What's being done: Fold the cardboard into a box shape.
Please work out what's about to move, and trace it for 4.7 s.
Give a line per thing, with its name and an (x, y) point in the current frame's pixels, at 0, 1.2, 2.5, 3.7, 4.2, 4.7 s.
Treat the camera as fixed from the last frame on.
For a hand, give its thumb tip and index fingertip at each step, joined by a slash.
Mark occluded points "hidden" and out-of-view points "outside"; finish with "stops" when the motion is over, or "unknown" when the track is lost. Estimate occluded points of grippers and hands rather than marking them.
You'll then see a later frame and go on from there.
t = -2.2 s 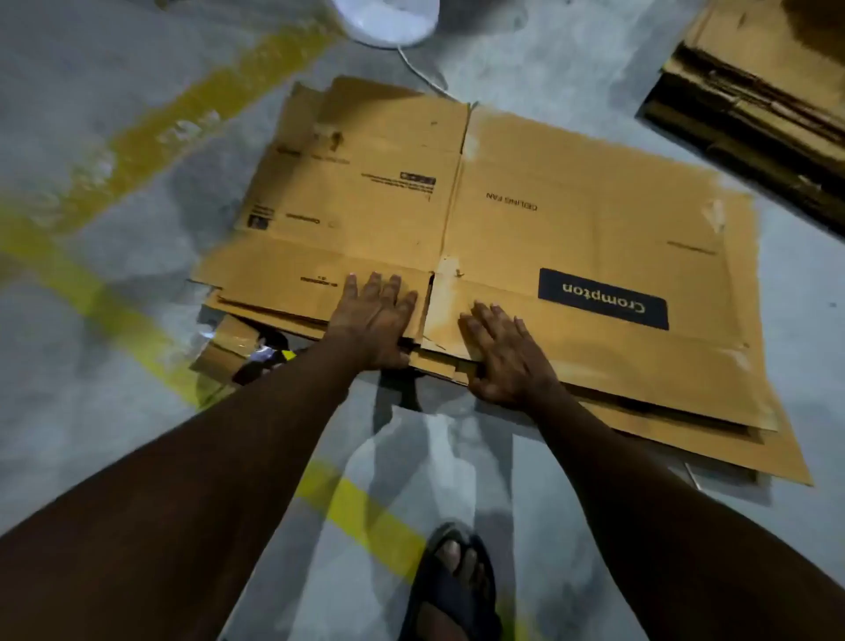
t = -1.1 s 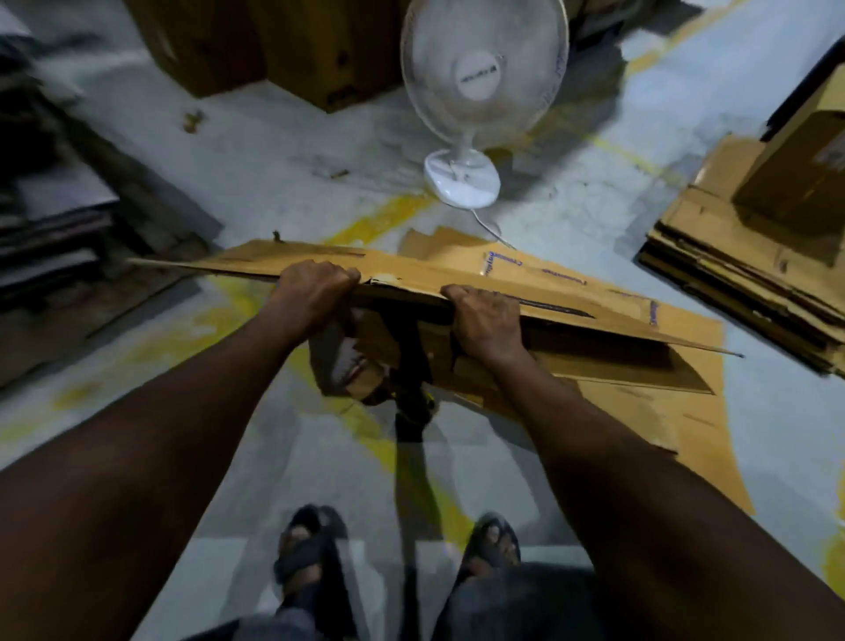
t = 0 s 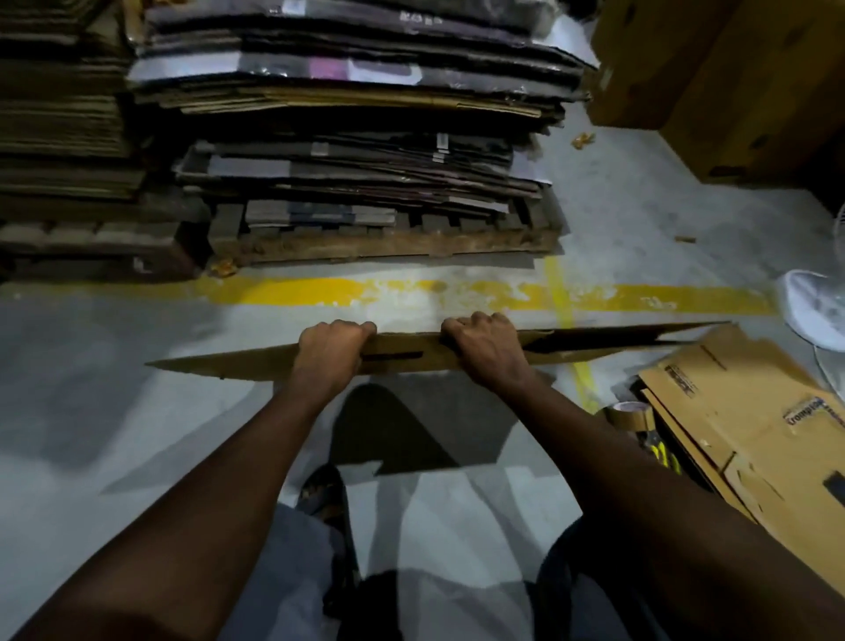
brown cardboard box: (416, 352) (433, 358) (431, 355) (482, 324) (432, 342) (452, 340)
left hand: (352, 343)/(368, 333) (362, 355)/(368, 341) (414, 338)/(397, 338) (410, 299)/(414, 294) (337, 288)/(337, 279) (376, 276)/(383, 265)
right hand: (452, 335)/(450, 330) (501, 343)/(508, 332) (461, 359)/(456, 325) (474, 368)/(471, 362) (516, 359)/(507, 350) (501, 370)/(493, 361)

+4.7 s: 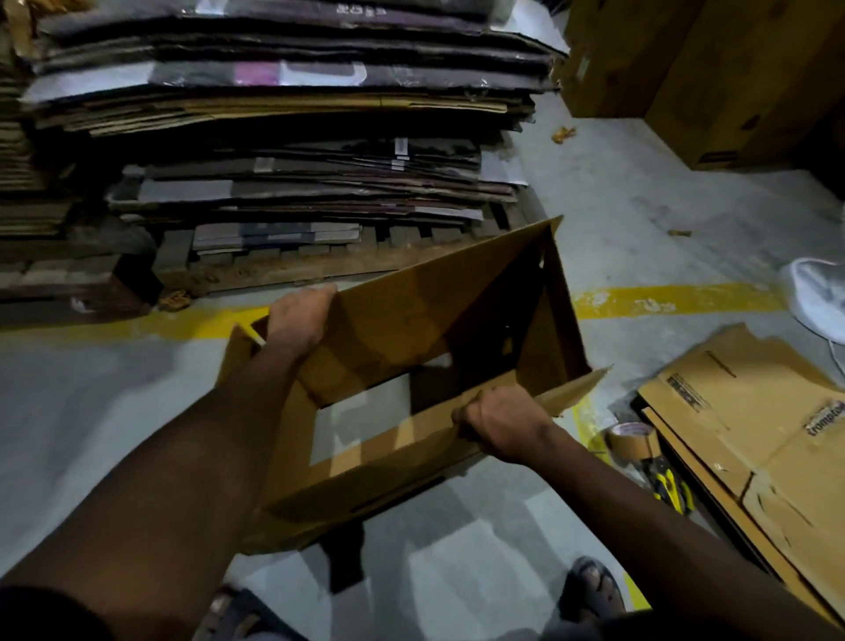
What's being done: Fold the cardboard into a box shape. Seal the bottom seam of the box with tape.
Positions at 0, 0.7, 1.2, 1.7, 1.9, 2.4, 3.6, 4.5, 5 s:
brown cardboard box: (409, 383) (385, 402) (384, 423) (411, 418) (410, 420) (406, 407) (431, 400) (432, 390) (432, 390)
brown packing tape roll: (634, 441) (634, 441) (634, 441) (634, 441) (634, 441) (634, 441) (634, 441) (650, 438) (653, 437)
yellow and black scissors: (668, 485) (668, 485) (668, 485) (668, 485) (668, 485) (668, 485) (668, 485) (702, 496) (678, 456)
left hand: (316, 311)/(324, 297) (255, 340)/(257, 296) (249, 460)/(202, 415) (363, 492)/(362, 485) (350, 441)/(364, 441) (340, 444)/(333, 431) (439, 421)/(417, 383) (642, 450)/(633, 433) (654, 442)/(651, 419)
right hand: (467, 420)/(458, 408) (469, 438)/(486, 432) (467, 507)/(459, 444) (485, 494)/(471, 424) (464, 440)/(460, 386) (481, 401)/(493, 349) (518, 433)/(525, 367) (649, 465)/(662, 454) (672, 463)/(678, 454)

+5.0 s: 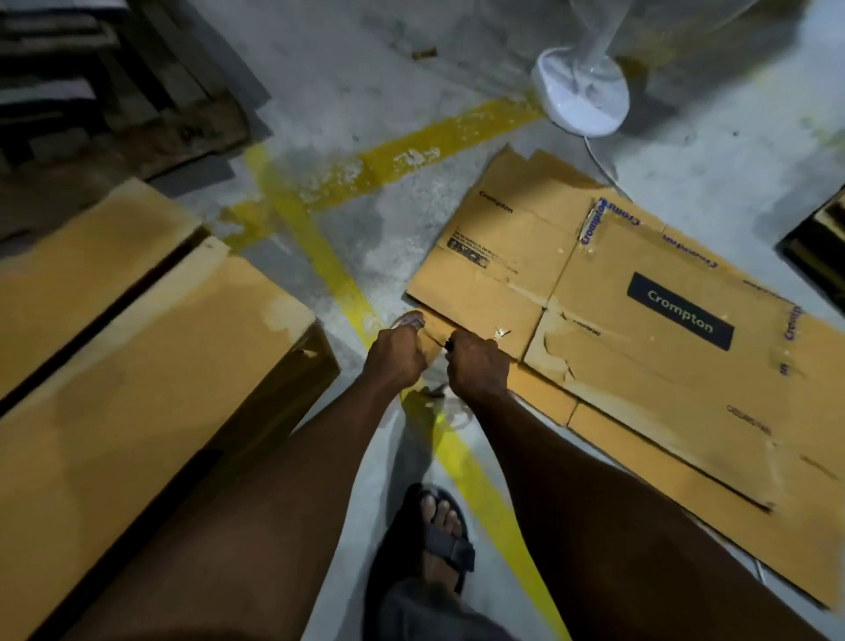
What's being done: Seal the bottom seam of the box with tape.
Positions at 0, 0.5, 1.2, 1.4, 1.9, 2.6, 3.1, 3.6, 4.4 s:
brown packing tape roll: (419, 337) outside outside outside hidden outside outside outside outside
yellow and black scissors: (450, 346) outside outside outside hidden outside outside stops
left hand: (422, 343)/(416, 312) outside unknown
right hand: (452, 353)/(458, 339) (12, 329)/(29, 293) outside outside unknown

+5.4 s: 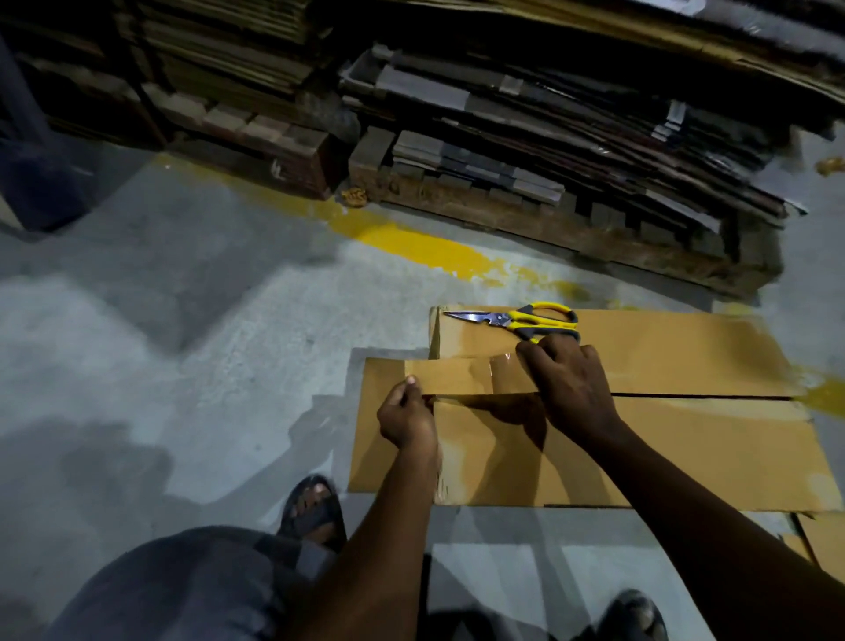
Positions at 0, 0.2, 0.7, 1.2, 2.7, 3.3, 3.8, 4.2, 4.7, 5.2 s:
brown cardboard box: (614, 403) (614, 403) (614, 403) (614, 403) (610, 414) (611, 415) (612, 415) (571, 413) (533, 409) (547, 410)
brown packing tape roll: (518, 374) (513, 378) (505, 377) (505, 378) (573, 381) (619, 378) (683, 379) (640, 384) (611, 392) (656, 391)
left hand: (412, 380)/(414, 383) (413, 389)/(413, 389) (421, 395)/(421, 392) (423, 401)/(395, 393) (578, 417)/(549, 362) (643, 432)/(617, 372) (655, 429)/(628, 369) (619, 425)/(597, 371) (596, 438)/(584, 378) (647, 447)/(623, 387)
right hand: (520, 384)/(523, 351) (518, 396)/(516, 352) (499, 387)/(500, 344) (498, 390)/(498, 341) (606, 391)/(618, 343) (663, 391)/(678, 354) (735, 396)/(773, 374) (695, 409)/(729, 390) (663, 419)/(674, 386) (711, 423)/(724, 392)

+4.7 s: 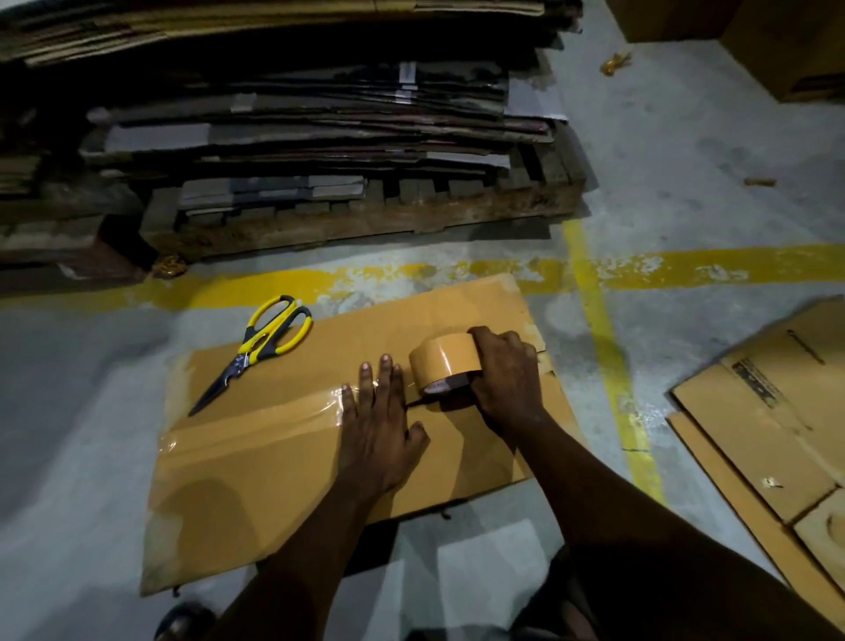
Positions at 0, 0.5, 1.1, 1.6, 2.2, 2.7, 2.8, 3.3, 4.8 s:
brown cardboard box: (350, 423) (362, 420) (373, 427) (366, 417) (371, 409) (358, 417) (358, 417) (358, 417) (420, 417)
brown packing tape roll: (445, 363) (486, 343) (508, 340) (563, 326) (575, 341) (549, 351) (582, 349) (582, 349) (565, 354)
yellow and black scissors: (256, 349) (256, 349) (256, 349) (256, 349) (256, 349) (256, 349) (256, 349) (256, 349) (613, 349)
left hand: (415, 426)/(392, 369) (463, 412)/(433, 360) (502, 393)/(472, 342) (506, 392)/(473, 340) (569, 395)/(542, 339) (527, 393)/(505, 342) (476, 405)/(457, 355) (218, 496)/(200, 451) (529, 320)/(537, 310)
right hand: (474, 376)/(473, 340) (517, 360)/(521, 324) (542, 347)/(539, 322) (597, 338)/(607, 298) (611, 343)/(609, 330) (563, 324)/(570, 296) (520, 325)/(527, 294) (310, 383)/(294, 344) (592, 370)/(618, 359)

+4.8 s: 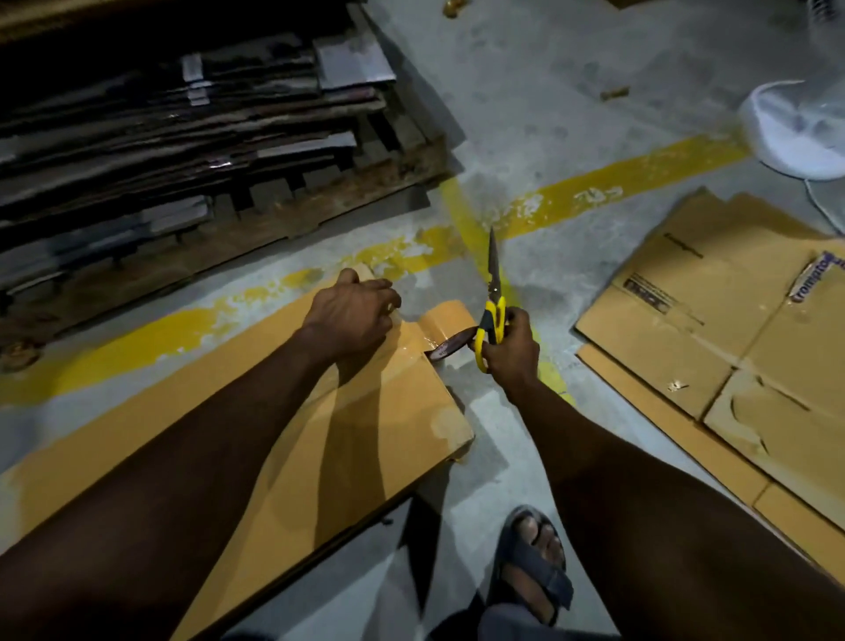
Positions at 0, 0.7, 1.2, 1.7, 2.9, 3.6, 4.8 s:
brown cardboard box: (291, 456) (303, 433) (248, 453) stops
brown packing tape roll: (449, 329) (476, 321) (472, 315) (462, 322) (457, 321) (449, 306) (155, 413)
yellow and black scissors: (492, 311) (516, 290) (523, 285) (542, 299) (475, 384) (483, 390) (306, 413)
left hand: (387, 312)/(398, 297) (400, 298)/(401, 298) (443, 277)/(442, 287) (433, 256)/(454, 291) (425, 258)/(443, 276) (432, 251)/(444, 258) (49, 402)/(137, 369)
right hand: (475, 339)/(499, 320) (508, 308)/(527, 297) (513, 302)/(532, 294) (504, 325)/(533, 318) (454, 389)/(452, 389) (470, 402)/(479, 411) (327, 369)/(354, 366)

